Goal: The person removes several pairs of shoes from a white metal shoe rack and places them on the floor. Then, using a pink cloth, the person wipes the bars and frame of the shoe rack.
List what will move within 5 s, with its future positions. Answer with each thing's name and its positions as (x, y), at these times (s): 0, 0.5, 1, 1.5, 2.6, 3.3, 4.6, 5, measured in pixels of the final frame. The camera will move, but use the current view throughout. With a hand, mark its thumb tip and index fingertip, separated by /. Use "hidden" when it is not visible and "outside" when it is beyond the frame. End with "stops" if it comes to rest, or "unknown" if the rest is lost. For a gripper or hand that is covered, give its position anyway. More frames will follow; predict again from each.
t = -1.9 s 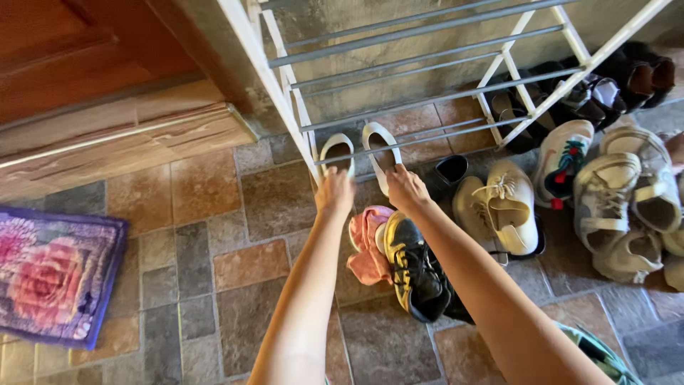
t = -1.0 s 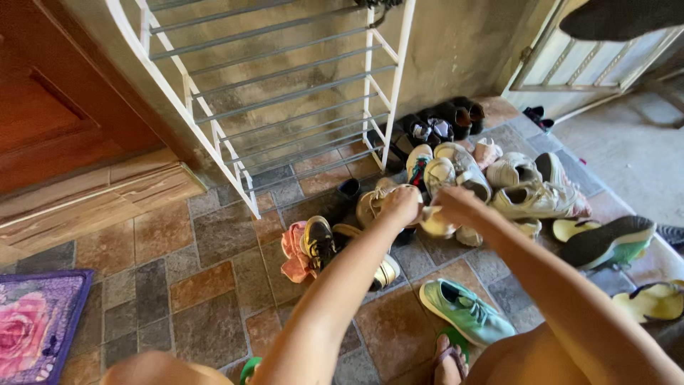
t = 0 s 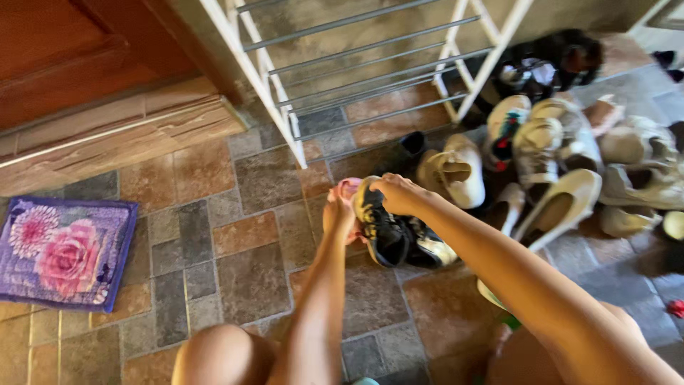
pink cloth: (347, 203) (346, 199) (361, 172) (398, 159) (367, 170) (409, 120) (395, 171) (361, 171)
left hand: (349, 201)/(347, 198) (350, 206)/(341, 202) (347, 132)/(344, 142) (359, 114)/(340, 108) (339, 88)/(345, 53) (282, 105)/(264, 83) (396, 139)/(380, 105) (349, 93)/(304, 84)
right hand: (387, 199)/(371, 188) (372, 187)/(359, 181) (380, 150)/(389, 97) (449, 122)/(451, 100) (414, 169)/(420, 154) (568, 54)/(573, 25) (431, 115)/(430, 61) (385, 165)/(381, 126)

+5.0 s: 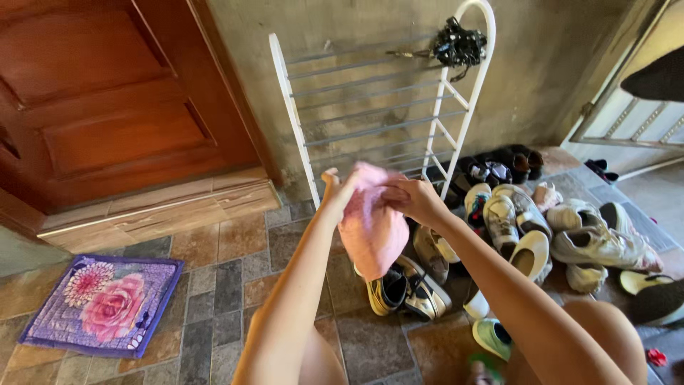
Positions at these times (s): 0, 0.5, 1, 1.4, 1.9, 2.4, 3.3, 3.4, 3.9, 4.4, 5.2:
pink cloth: (372, 219) (381, 165) (463, 69) (443, 109) (326, 168) (283, 159) (327, 85) (306, 132) (344, 120) (456, 113) (307, 89)
tangled black cord bundle: (457, 45) (457, 45) (457, 45) (431, 42) (281, 150) (244, 199) stops
left hand: (365, 168)/(337, 165) (376, 154)/(363, 154) (409, 82)/(401, 78) (415, 76)/(418, 87) (283, 157)/(280, 154) (255, 144)/(235, 138) (307, 138)/(306, 139) (301, 149)/(299, 144) (275, 133)/(279, 144) (277, 129)/(259, 117) (287, 137)/(276, 116)
right hand: (387, 208)/(384, 186) (391, 169)/(395, 132) (456, 63)/(473, 33) (436, 106)/(441, 73) (320, 175)/(302, 144) (280, 155)/(275, 126) (331, 89)/(319, 66) (315, 139)/(304, 118) (355, 129)/(340, 120) (466, 106)/(464, 100) (308, 80)/(302, 66)

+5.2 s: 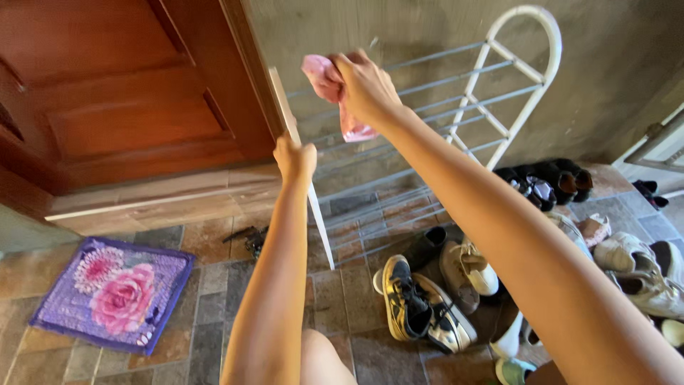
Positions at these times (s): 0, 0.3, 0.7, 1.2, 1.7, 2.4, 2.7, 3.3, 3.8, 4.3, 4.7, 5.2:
pink cloth: (335, 94) (302, 120) (407, 96) (423, 101) (300, 55) (377, 72) (464, 65) (283, 104) (299, 91) (346, 116) (282, 90) (400, 94)
left hand: (304, 144)/(293, 119) (307, 135)/(301, 128) (297, 143)/(283, 112) (300, 138)/(289, 105) (300, 142)/(294, 118) (295, 138)/(282, 108) (300, 137)/(286, 107) (302, 142)/(273, 109) (301, 139)/(274, 113) (302, 136)/(263, 116) (307, 138)/(291, 109) (299, 127)/(279, 103)
right hand: (337, 83)/(330, 64) (322, 144)/(318, 125) (402, 89)/(395, 95) (422, 93)/(422, 103) (316, 65)/(308, 56) (384, 86)/(386, 72) (445, 72)/(441, 58) (300, 100)/(282, 91) (301, 97)/(293, 86) (326, 113)/(333, 110) (282, 89)/(272, 78) (411, 77)/(408, 62)

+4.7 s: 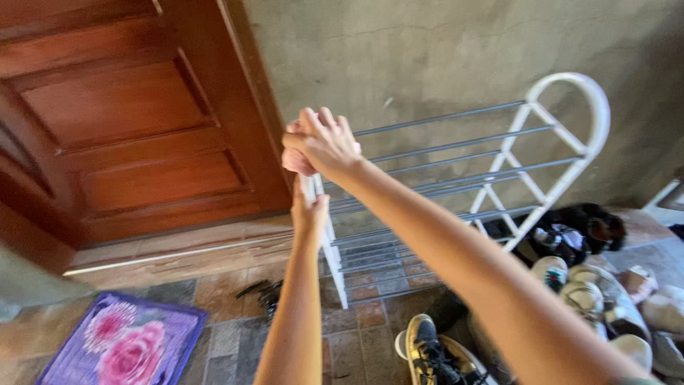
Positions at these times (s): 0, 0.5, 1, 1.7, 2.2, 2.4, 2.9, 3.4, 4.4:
pink cloth: (299, 155) (416, 153) (558, 108) (511, 102) (610, 116) (538, 175) (522, 171) (523, 189) (480, 148)
left hand: (324, 199)/(308, 170) (315, 187)/(295, 164) (458, 142)/(441, 113) (488, 173)/(456, 177) (476, 180)/(437, 194) (475, 179)/(441, 192) (472, 176)/(437, 187) (446, 198)/(454, 180) (405, 217)/(404, 210)
right hand: (299, 154)/(290, 144) (426, 138)/(423, 123) (557, 123)/(590, 80) (524, 97)/(516, 81) (616, 120)/(619, 118) (543, 177)/(570, 164) (530, 177)/(549, 167) (528, 198)/(550, 190) (475, 158)/(477, 153)

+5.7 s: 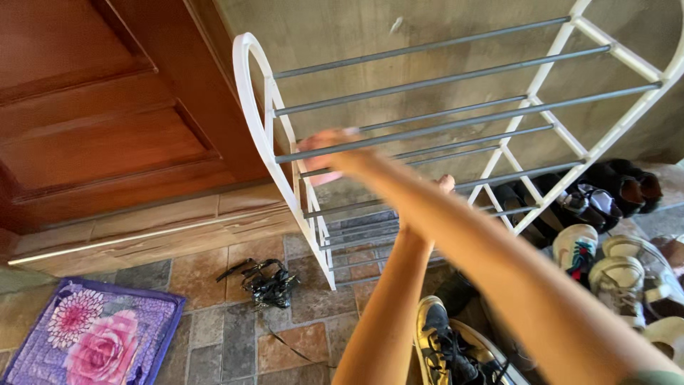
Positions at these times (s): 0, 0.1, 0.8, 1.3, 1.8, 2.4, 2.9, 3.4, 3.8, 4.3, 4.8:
pink cloth: (321, 155) (306, 155) (288, 150) (297, 177) (297, 175) (308, 176) (486, 143) (521, 159) (341, 197) (380, 194) (511, 183)
left hand: (439, 191)/(446, 189) (437, 197)/(445, 196) (440, 198)/(447, 194) (443, 197)/(450, 188) (442, 196)/(451, 186) (433, 200)/(439, 191) (427, 187)/(439, 177) (376, 146)/(384, 141) (316, 193)/(305, 206) (294, 196)/(288, 196) (312, 191)/(303, 199)
right hand: (308, 152)/(307, 147) (297, 146)/(296, 142) (286, 160)/(278, 155) (305, 192)/(300, 189) (303, 186)/(298, 175) (322, 188)/(318, 162) (483, 160)/(493, 129) (509, 169)/(492, 136) (353, 218)/(335, 198) (368, 190)/(385, 198) (507, 177)/(497, 178)

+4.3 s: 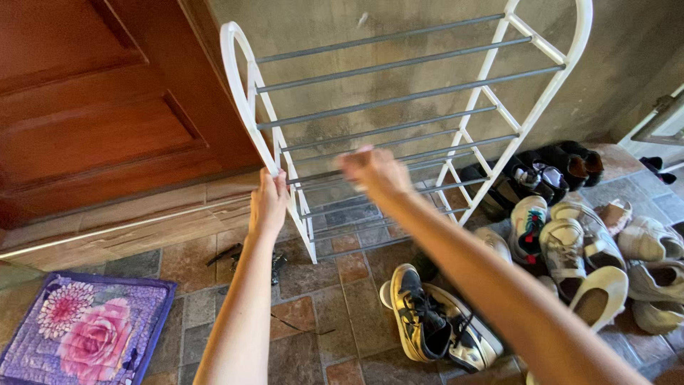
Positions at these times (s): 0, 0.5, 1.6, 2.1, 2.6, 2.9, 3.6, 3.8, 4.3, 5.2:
pink cloth: (356, 166) (463, 152) (329, 202) (407, 184) (453, 178) (327, 208) (313, 184) (320, 181) (317, 165) (481, 128)
left hand: (282, 173)/(277, 175) (298, 169)/(290, 177) (322, 189)/(318, 186) (321, 192)/(321, 189) (322, 195)/(320, 192) (324, 196)/(319, 191) (329, 216)/(325, 218) (329, 216)/(328, 213) (328, 223)/(319, 192) (315, 220)/(309, 188)
right hand: (345, 162)/(361, 170) (460, 146)/(453, 149) (330, 218)/(331, 196) (409, 173)/(415, 194) (464, 160)/(455, 170) (336, 216)/(335, 201) (313, 193)/(309, 182) (327, 185)/(324, 174) (319, 170)/(314, 156) (470, 136)/(474, 136)

